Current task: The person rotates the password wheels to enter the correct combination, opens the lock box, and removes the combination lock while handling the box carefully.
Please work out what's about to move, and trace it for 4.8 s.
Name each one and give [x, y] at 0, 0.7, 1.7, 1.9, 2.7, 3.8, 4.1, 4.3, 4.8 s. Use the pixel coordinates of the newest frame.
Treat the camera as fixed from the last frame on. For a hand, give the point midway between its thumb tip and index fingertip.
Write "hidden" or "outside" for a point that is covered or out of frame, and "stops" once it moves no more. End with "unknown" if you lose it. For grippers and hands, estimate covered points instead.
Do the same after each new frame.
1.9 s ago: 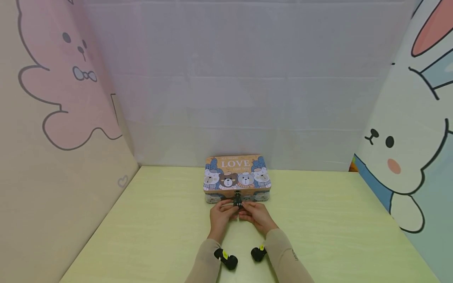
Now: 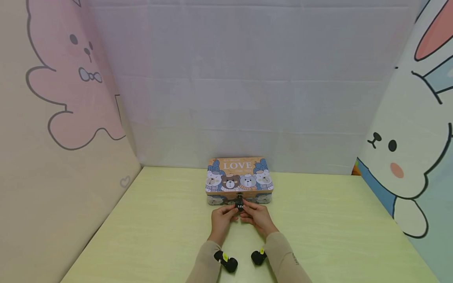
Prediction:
small black combination padlock: [240, 206] [239, 205] [238, 203] [238, 203] [239, 202] [242, 206] [243, 207] [245, 210] [251, 210]
left hand: [236, 207] [234, 207] [233, 204] [233, 204] [234, 203] [237, 207] [239, 208] [241, 210] [247, 211]
right hand: [242, 203] [241, 204] [240, 203] [240, 204] [241, 204] [244, 205] [246, 205] [248, 206] [253, 207]

